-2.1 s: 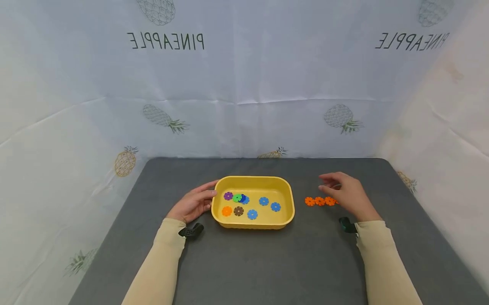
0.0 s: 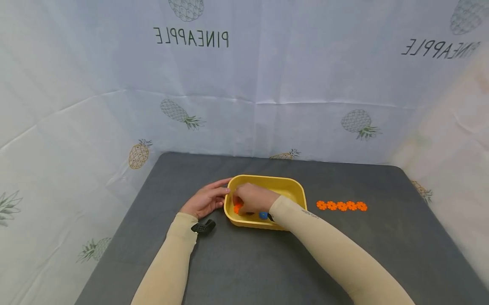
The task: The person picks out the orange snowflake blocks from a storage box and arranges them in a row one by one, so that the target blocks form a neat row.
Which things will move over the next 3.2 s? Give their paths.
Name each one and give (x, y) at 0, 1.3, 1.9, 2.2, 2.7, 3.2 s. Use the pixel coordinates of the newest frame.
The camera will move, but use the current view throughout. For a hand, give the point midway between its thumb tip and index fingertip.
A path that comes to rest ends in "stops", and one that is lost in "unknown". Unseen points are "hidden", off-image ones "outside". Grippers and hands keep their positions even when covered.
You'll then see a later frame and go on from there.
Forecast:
orange snowflake block: (238, 208) (282, 182) (339, 191) (356, 196) (373, 202) (373, 204)
right hand: (236, 211) (282, 184) (341, 193) (359, 197) (374, 202) (375, 205)

